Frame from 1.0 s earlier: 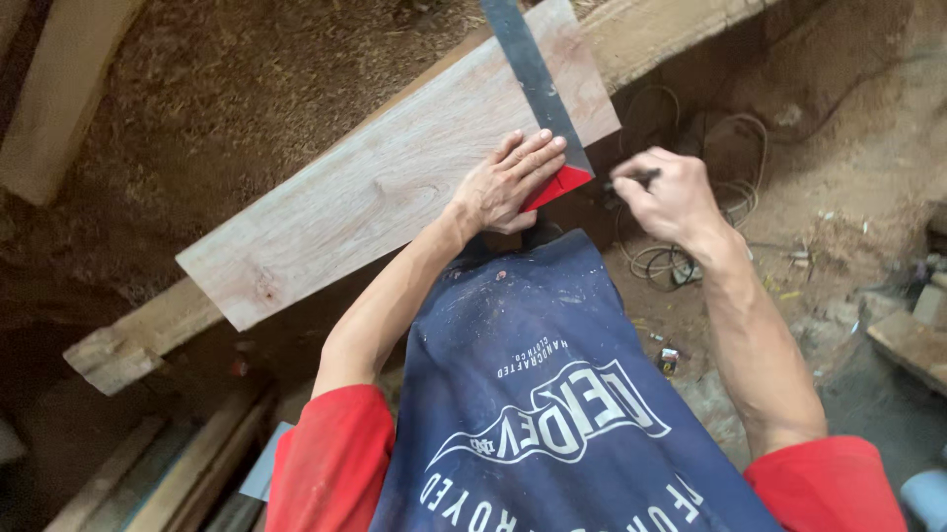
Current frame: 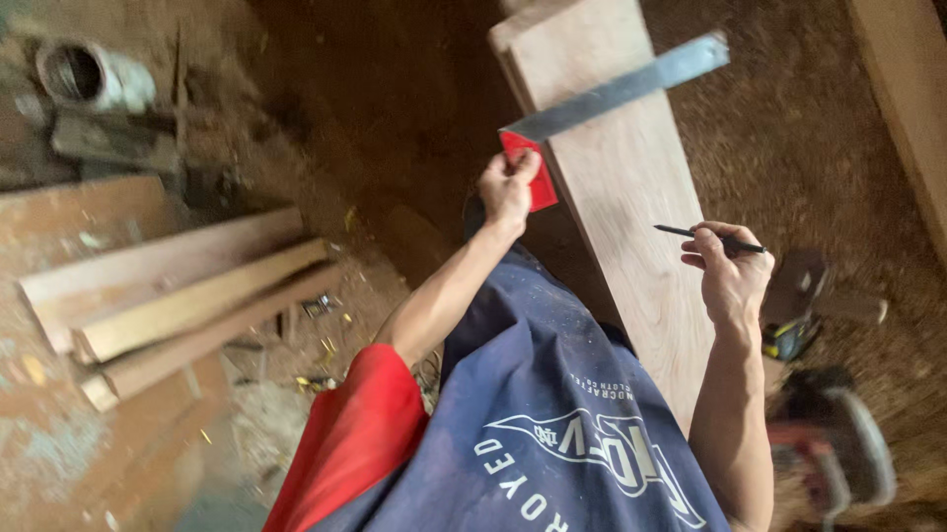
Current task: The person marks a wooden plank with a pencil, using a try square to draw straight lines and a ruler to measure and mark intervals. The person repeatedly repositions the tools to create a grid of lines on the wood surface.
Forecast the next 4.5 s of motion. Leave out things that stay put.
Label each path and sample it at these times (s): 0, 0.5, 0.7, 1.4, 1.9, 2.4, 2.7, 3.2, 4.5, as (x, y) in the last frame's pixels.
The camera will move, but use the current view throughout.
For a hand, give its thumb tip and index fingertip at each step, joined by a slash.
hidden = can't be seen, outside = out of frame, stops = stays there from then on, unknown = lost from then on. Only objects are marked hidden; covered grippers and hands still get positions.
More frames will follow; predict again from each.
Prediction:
try square with red handle and steel blade: (595, 102) (595, 81) (595, 80) (591, 80) (601, 79) (607, 78) (828, 231) (748, 346) (858, 450)
black pencil: (710, 238) (659, 127) (645, 101) (590, 55) outside (796, 144) (844, 246) hidden hidden
wide pale wooden plank with reddish knot: (629, 207) (629, 207) (629, 207) (629, 207) (629, 207) (629, 207) (629, 207) (622, 237) (703, 232)
left hand: (533, 152)/(528, 155) (548, 132)/(541, 139) (548, 131)/(541, 138) (548, 129)/(538, 136) (543, 131)/(530, 141) (550, 134)/(536, 137) (661, 254)/(667, 222) (693, 255)/(709, 201) outside
right hand: (703, 230)/(700, 227) (650, 122)/(649, 120) (636, 99)/(635, 95) (581, 50)/(579, 55) outside (629, 64)/(616, 70) (858, 202)/(836, 221) (723, 318)/(756, 322) (906, 439)/(863, 441)

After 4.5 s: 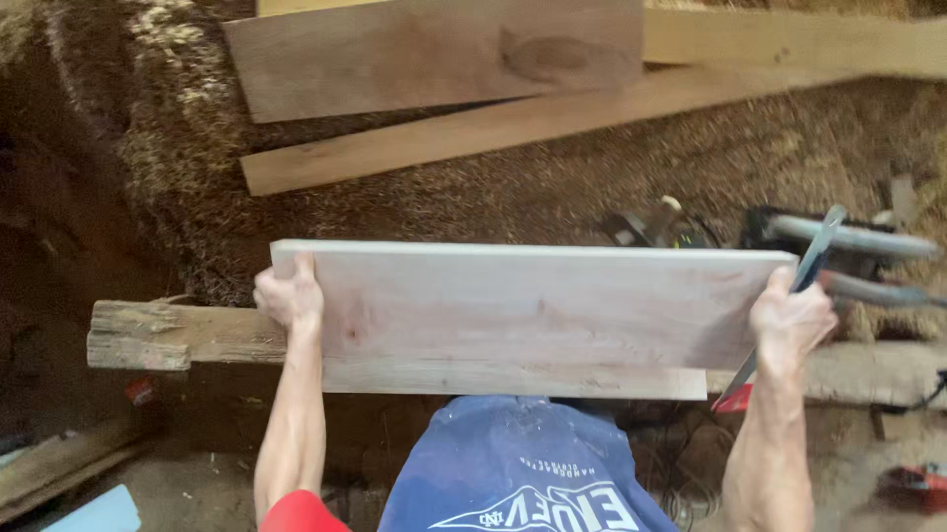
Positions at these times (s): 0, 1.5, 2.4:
try square with red handle and steel blade: (787, 300) (538, 284) (499, 283)
wide pale wooden plank with reddish knot: (533, 307) (462, 38) hidden
left hand: (301, 248)/(288, 265) (502, 345)/(497, 337) (515, 404)/(487, 402)
right hand: (787, 264)/(786, 286) (533, 242)/(529, 251) (498, 293)/(512, 285)

